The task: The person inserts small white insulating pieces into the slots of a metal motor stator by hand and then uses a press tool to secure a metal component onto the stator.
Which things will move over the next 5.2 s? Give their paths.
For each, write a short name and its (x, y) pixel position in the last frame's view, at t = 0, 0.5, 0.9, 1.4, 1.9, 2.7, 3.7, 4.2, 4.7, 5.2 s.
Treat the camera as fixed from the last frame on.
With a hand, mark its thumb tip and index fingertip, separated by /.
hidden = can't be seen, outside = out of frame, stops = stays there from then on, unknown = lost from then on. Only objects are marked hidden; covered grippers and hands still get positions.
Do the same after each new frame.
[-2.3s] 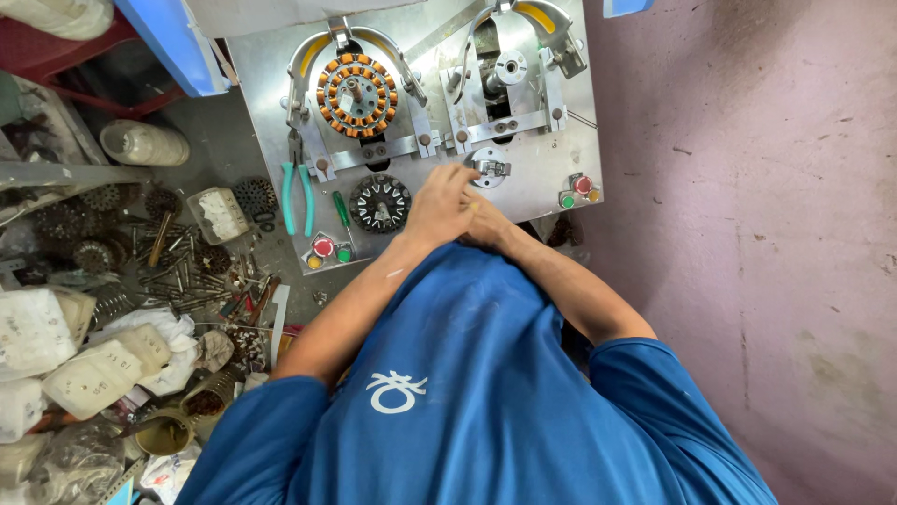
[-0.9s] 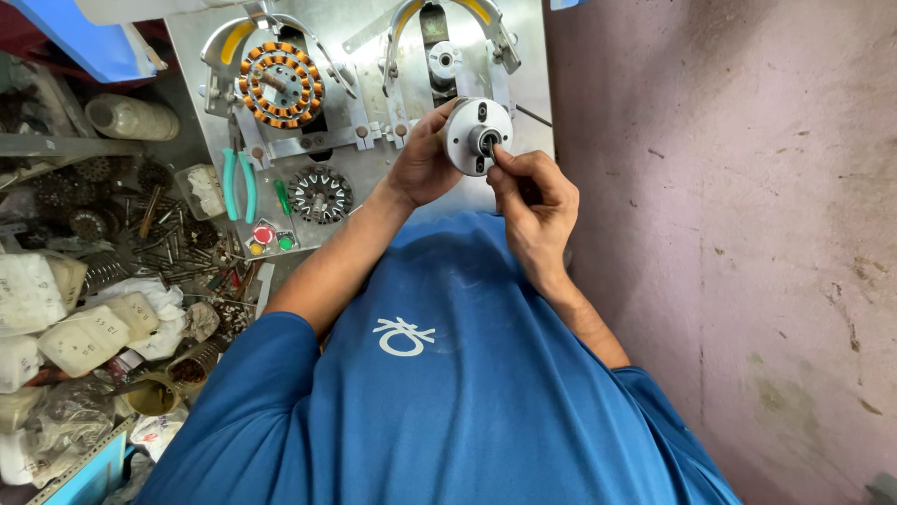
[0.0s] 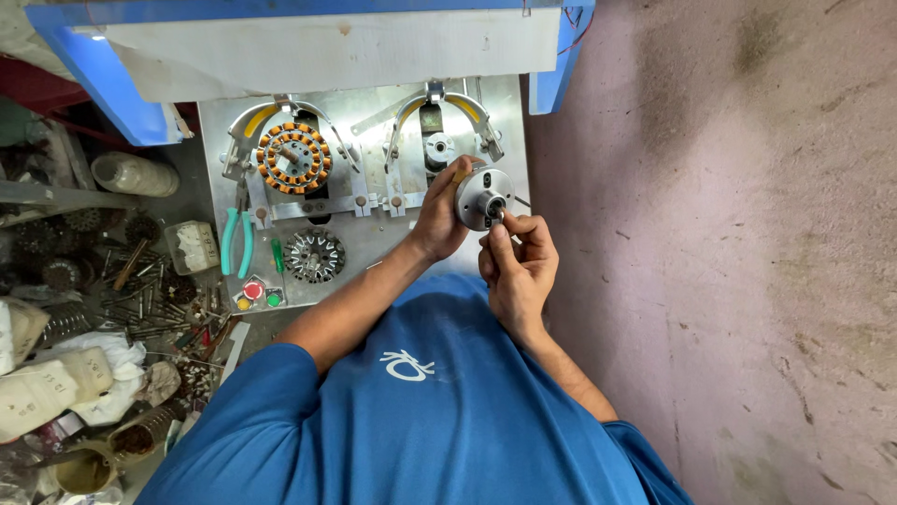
round flanged metal fixture: (482, 198) (419, 179) (363, 188) (356, 187) (364, 175) (353, 189) (337, 207) (388, 207) (521, 199) (540, 180)
left hand: (459, 161)/(483, 167) (423, 193)/(358, 145) (371, 204)/(302, 178) (365, 200)/(294, 162) (370, 190)/(308, 145) (310, 163)/(336, 162) (289, 144)/(327, 182) (384, 215)/(367, 168) (535, 215)/(493, 155) (567, 181)/(533, 105)
right hand: (500, 227)/(504, 226) (441, 195)/(426, 187) (403, 181)/(379, 157) (405, 178)/(380, 157) (412, 173)/(389, 149) (379, 204)/(364, 170) (341, 233)/(357, 210) (436, 209)/(426, 208) (520, 197)/(489, 182) (520, 193)/(491, 177)

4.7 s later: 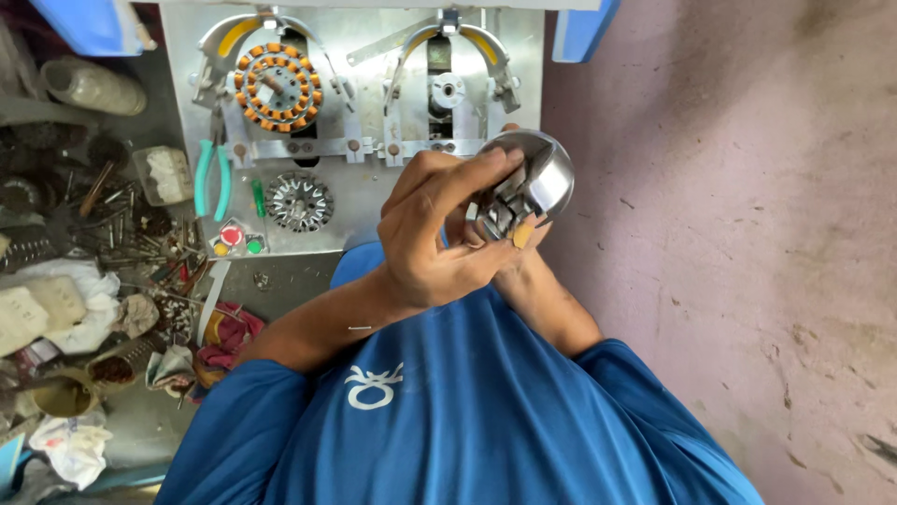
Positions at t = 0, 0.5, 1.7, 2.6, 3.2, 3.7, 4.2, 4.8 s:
round flanged metal fixture: (521, 185) (546, 166) (536, 179) (427, 166) (441, 178) (443, 179) (444, 188) (442, 200)
L-shaped metal hex key: hidden hidden hidden (429, 209) (448, 210) (453, 212) (453, 220) (453, 230)
left hand: (536, 219)/(493, 160) (577, 181)/(549, 108) (542, 202)/(532, 141) (395, 76)/(434, 135) (438, 97)/(447, 146) (435, 103)/(444, 146) (440, 114)/(445, 161) (444, 154)/(460, 138)
right hand: (521, 170)/(487, 151) (521, 165)/(489, 144) (551, 190)/(522, 162) (433, 219)/(448, 175) (449, 225)/(458, 187) (454, 224)/(463, 189) (455, 234)/(462, 201) (458, 243)/(462, 209)

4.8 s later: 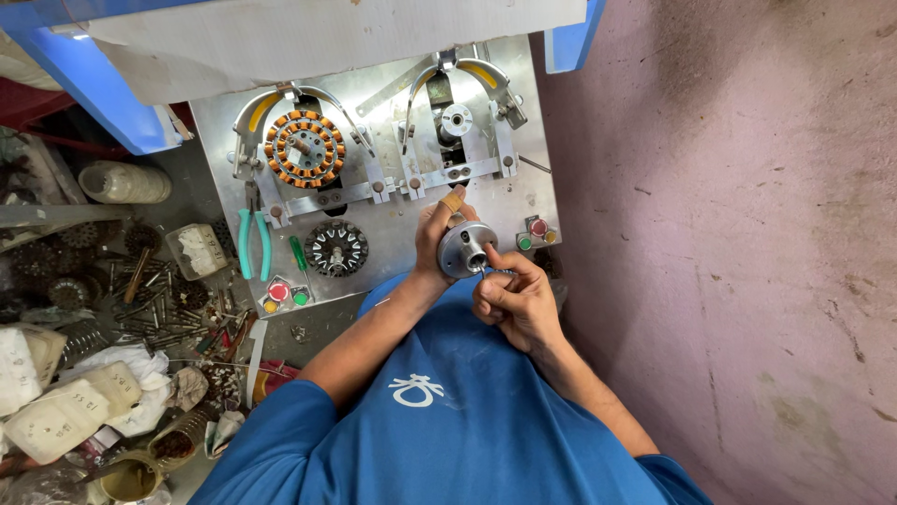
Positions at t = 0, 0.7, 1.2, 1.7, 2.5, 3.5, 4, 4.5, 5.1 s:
round flanged metal fixture: (468, 248) (471, 237) (468, 243) (462, 245) (448, 270) (452, 259) (458, 247) (451, 238) (437, 253)
L-shaped metal hex key: (482, 274) (488, 264) (485, 272) (477, 273) (463, 289) (472, 226) (436, 307) (453, 296) (390, 254)
left hand: (463, 208)/(475, 192) (459, 180)/(470, 216) (453, 175)/(467, 224) (460, 186)/(463, 226) (479, 223)/(462, 249) (469, 216)/(481, 234) (469, 205)/(466, 228) (443, 200)/(457, 213) (436, 208)/(436, 223)
right hand: (489, 285)/(488, 253) (490, 275)/(491, 237) (483, 281)/(489, 242) (479, 283)/(482, 246) (469, 298)/(466, 280) (469, 269)/(476, 227) (462, 285)/(428, 271) (468, 292)/(431, 280) (439, 274)/(406, 268)

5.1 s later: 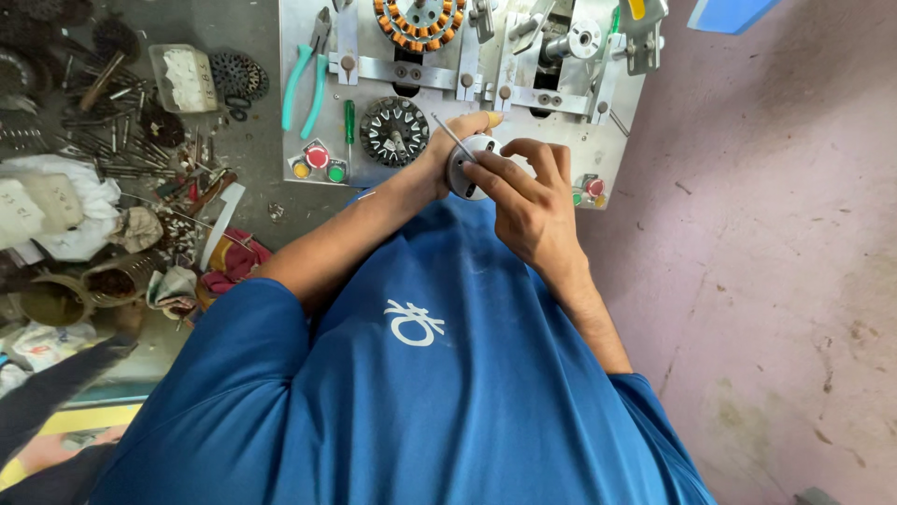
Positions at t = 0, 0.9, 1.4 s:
round flanged metal fixture: (475, 167) (481, 156) (480, 138)
L-shaped metal hex key: (457, 140) (534, 126) (499, 182)
left hand: (492, 116)/(485, 133) (480, 93)/(480, 130) (457, 72)/(465, 123)
right hand: (500, 180)/(473, 160) (530, 160)/(519, 124) (510, 154)/(501, 170)

